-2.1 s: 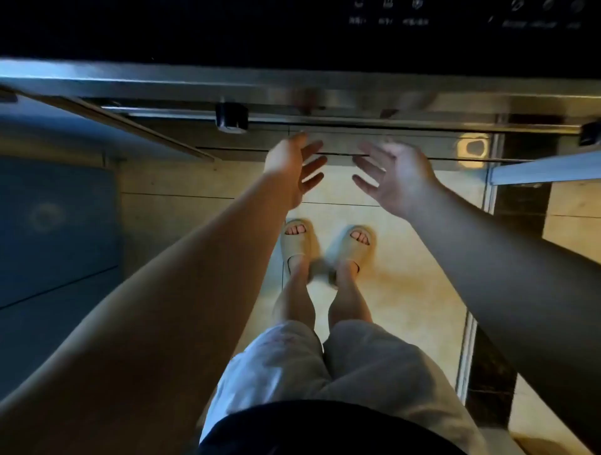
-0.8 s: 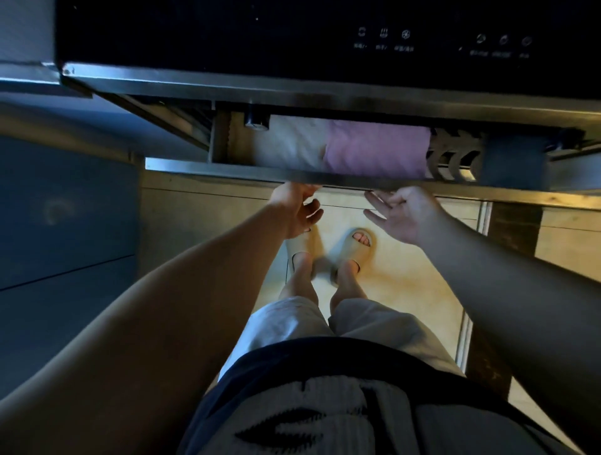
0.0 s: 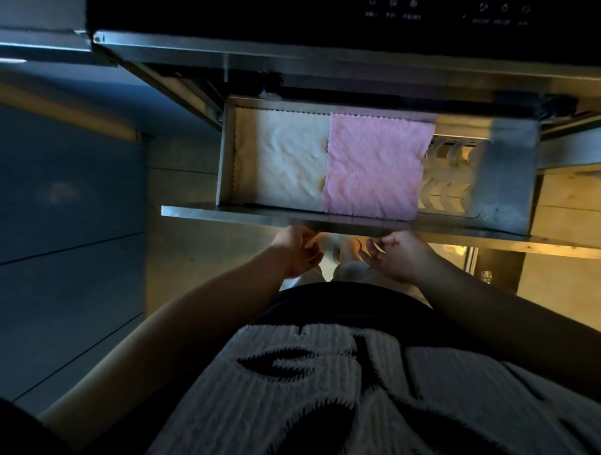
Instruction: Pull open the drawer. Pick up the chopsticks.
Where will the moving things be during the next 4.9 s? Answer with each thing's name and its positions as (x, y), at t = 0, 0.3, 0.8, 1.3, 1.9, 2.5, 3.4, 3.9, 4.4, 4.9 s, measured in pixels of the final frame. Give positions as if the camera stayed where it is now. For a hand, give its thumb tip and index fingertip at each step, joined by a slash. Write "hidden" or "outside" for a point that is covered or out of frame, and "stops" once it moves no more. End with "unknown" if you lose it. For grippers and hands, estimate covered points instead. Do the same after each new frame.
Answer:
metal drawer lined with cloths: (377, 174) (358, 173) stops
left hand: (312, 239)/(316, 235) (315, 238)/(323, 240) (278, 256)/(264, 243) (158, 417)/(109, 402) outside outside outside outside outside outside
right hand: (380, 244)/(376, 238) (374, 229)/(359, 237) (314, 240)/(304, 217) (178, 389)/(119, 356) outside outside outside outside outside outside

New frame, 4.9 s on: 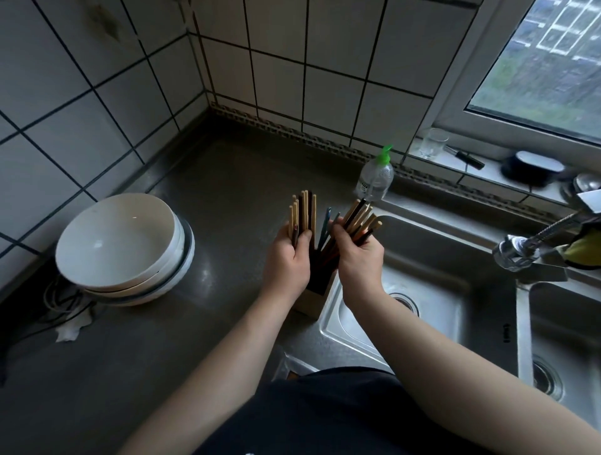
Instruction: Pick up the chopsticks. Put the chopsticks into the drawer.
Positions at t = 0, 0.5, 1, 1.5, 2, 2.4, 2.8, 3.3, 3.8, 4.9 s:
bunch of wooden and green chopsticks: (300, 230) (301, 229) (294, 227) (287, 229) (318, 266) outside outside hidden hidden outside
bunch of red and wooden chopsticks: (349, 235) (354, 234) (372, 240) (420, 226) (553, 242) outside hidden hidden hidden outside
left hand: (307, 231)/(312, 231) (305, 230)/(312, 226) (300, 225)/(309, 228) (292, 216)/(289, 184) (324, 223)/(315, 160) outside outside unknown
right hand: (334, 225)/(332, 224) (342, 225)/(327, 233) (374, 215)/(368, 200) (439, 196)/(433, 177) outside outside unknown

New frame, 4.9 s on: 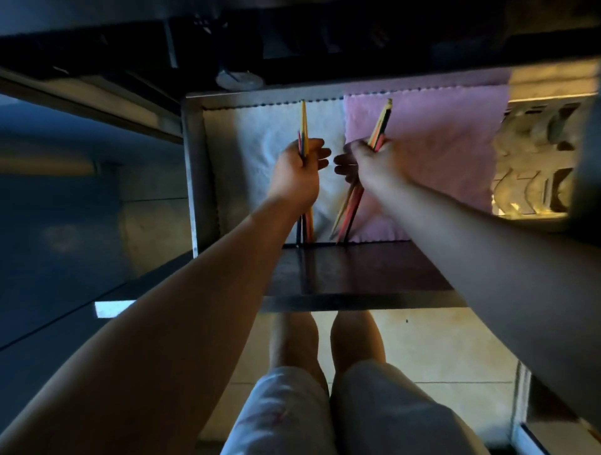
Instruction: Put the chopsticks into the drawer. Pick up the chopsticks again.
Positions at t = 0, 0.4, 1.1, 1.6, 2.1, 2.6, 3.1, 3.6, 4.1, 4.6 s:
bunch of wooden and green chopsticks: (304, 174) (299, 170) (292, 182) (292, 182) (292, 182) (292, 182) hidden hidden hidden hidden
bunch of red and wooden chopsticks: (363, 171) (342, 170) (320, 183) (320, 183) (320, 183) (320, 183) hidden hidden hidden hidden
left hand: (311, 151)/(319, 145) (306, 179)/(307, 182) (294, 230)/(272, 207) (230, 301)/(187, 210) unknown
right hand: (353, 142)/(344, 152) (332, 172)/(340, 163) (354, 193)/(348, 203) (372, 248)/(340, 178) unknown

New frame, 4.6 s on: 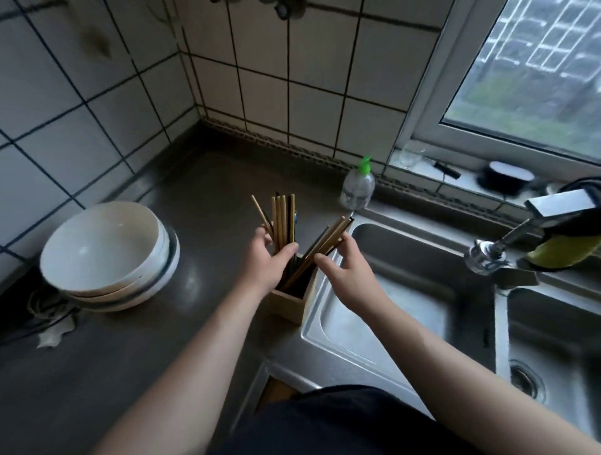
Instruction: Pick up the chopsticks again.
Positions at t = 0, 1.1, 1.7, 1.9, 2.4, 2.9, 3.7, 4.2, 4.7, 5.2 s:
bunch of mostly light wooden chopsticks: (283, 235) (271, 236) (267, 233) (263, 222) (238, 200) (208, 173) (270, 222) (253, 173) (341, 177) outside
bunch of dark and wooden chopsticks: (319, 251) (324, 252) (334, 250) (341, 249) (389, 239) (404, 244) (388, 257) (400, 244) (512, 288) outside
single dark chopstick: hidden hidden hidden hidden (269, 269) (269, 269) (278, 244) (268, 192) (373, 213) outside
left hand: (295, 244)/(282, 236) (278, 236)/(289, 241) (272, 228)/(281, 224) (266, 216)/(276, 214) (239, 190)/(248, 184) (215, 160)/(225, 157) (285, 217)/(282, 225) (265, 147)/(277, 166) (362, 154)/(374, 177) outside
right hand: (314, 254)/(326, 234) (311, 240)/(305, 250) (340, 225)/(325, 222) (358, 217)/(344, 212) (414, 204)/(396, 196) (429, 211)/(411, 202) (419, 226)/(403, 218) (437, 215)/(420, 206) (569, 259)/(552, 243) outside

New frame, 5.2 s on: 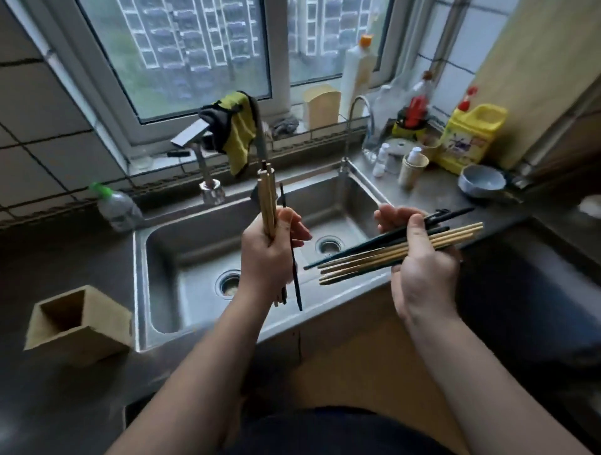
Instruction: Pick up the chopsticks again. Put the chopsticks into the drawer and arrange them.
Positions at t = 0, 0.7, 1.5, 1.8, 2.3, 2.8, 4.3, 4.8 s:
bunch of mostly light wooden chopsticks: (273, 230) outside outside outside outside outside outside outside
bunch of dark and wooden chopsticks: (394, 248) outside outside outside outside outside outside outside
single dark chopstick: (292, 249) outside hidden hidden hidden hidden hidden hidden
left hand: (286, 211)/(297, 219) outside outside outside outside outside outside outside
right hand: (412, 216)/(396, 212) outside outside outside outside outside outside outside

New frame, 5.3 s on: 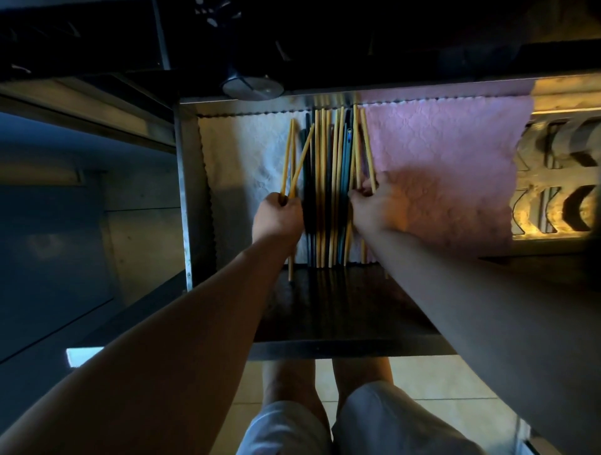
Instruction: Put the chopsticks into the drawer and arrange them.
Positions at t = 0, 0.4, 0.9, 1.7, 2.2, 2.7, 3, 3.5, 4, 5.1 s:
bunch of mostly light wooden chopsticks: (291, 195) (293, 195) (298, 191) (316, 182) (300, 188) (277, 190) (276, 194) (276, 201) (279, 199) (308, 189)
bunch of dark and wooden chopsticks: (372, 190) (363, 191) (370, 186) (391, 190) (380, 191) (345, 189) (339, 191) (339, 189) (337, 187) (354, 188)
left hand: (290, 198)/(297, 205) (293, 198)/(300, 204) (303, 209)/(311, 199) (328, 191)/(317, 191) (309, 190)/(307, 191) (283, 194)/(291, 196) (282, 199)/(289, 203) (287, 205)/(290, 207) (296, 208)/(293, 209) (317, 198)/(304, 203)
right hand: (354, 187)/(368, 178) (344, 193)/(349, 192) (363, 182)/(359, 198) (367, 184)/(366, 191) (364, 177)/(351, 192) (331, 187)/(340, 188) (319, 193)/(337, 192) (316, 192)/(341, 189) (316, 188)/(336, 190) (338, 184)/(341, 195)

